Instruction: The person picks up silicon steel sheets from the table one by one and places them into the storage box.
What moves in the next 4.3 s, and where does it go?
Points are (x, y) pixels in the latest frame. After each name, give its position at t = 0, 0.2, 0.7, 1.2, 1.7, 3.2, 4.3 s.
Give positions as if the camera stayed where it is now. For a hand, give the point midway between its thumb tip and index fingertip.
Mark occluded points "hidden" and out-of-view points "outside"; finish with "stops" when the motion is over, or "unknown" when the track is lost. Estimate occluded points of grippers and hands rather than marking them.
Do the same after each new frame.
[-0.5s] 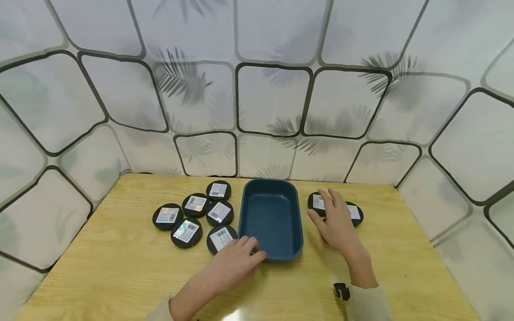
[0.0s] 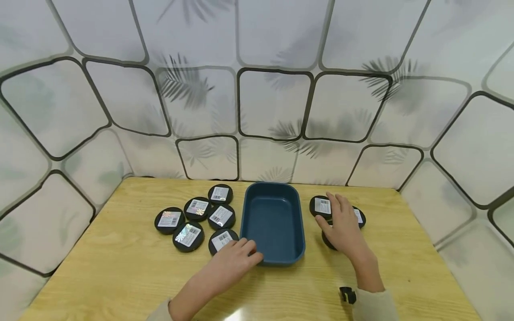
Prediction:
right hand: (322, 204) (325, 205) (325, 208) (325, 213) (326, 218) (328, 228) (330, 229)

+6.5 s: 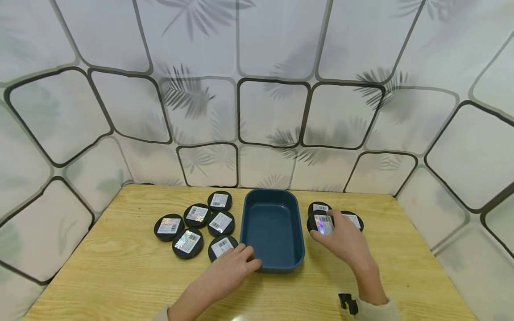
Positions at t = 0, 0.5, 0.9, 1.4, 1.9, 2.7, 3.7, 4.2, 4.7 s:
black round disc with barcode label: (322, 225) (312, 223) (303, 224) (290, 228) (281, 233) (273, 241) (268, 248) stops
right hand: (319, 221) (309, 220) (299, 222) (287, 226) (278, 232) (269, 241) (265, 247) stops

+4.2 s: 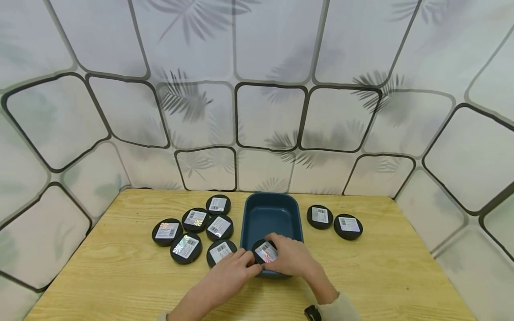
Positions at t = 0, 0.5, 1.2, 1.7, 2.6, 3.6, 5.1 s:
right hand: (263, 252) (264, 252) (261, 245) (262, 245) (276, 236) (303, 219) (322, 215)

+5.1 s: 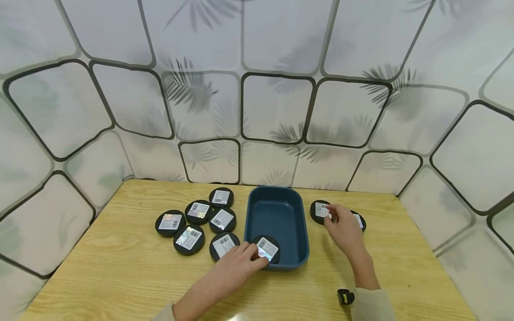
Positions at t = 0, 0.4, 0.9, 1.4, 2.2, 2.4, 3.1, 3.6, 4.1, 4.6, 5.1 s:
black round disc with barcode label: (355, 221) (355, 221) (355, 221) (355, 221) (351, 221) (350, 222) (344, 224) (342, 232) (345, 236) (344, 242) (345, 235)
right hand: (327, 211) (328, 210) (329, 210) (328, 215) (333, 214) (337, 215) (342, 223) (343, 232) (343, 236) (344, 241) (344, 236)

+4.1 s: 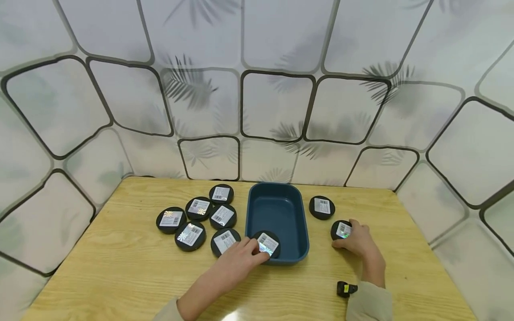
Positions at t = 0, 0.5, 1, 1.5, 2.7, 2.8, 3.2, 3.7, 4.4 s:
black round disc with barcode label: (344, 232) (344, 237) (345, 231) (334, 234) (296, 238) (293, 238) (285, 241) (282, 236) (275, 237)
right hand: (342, 231) (342, 236) (343, 232) (329, 235) (292, 239) (288, 240) (281, 242) (277, 235) (272, 237)

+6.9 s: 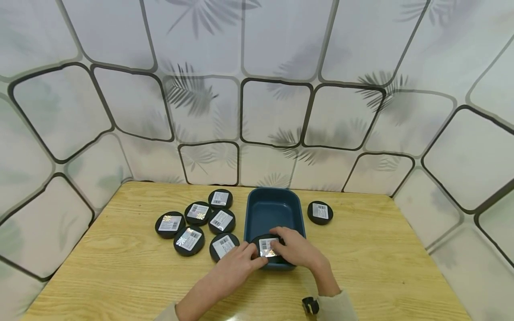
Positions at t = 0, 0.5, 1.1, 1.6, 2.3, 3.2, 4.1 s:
right hand: (270, 236) (268, 236) (267, 237) (268, 236) (272, 232) (280, 225) (304, 215)

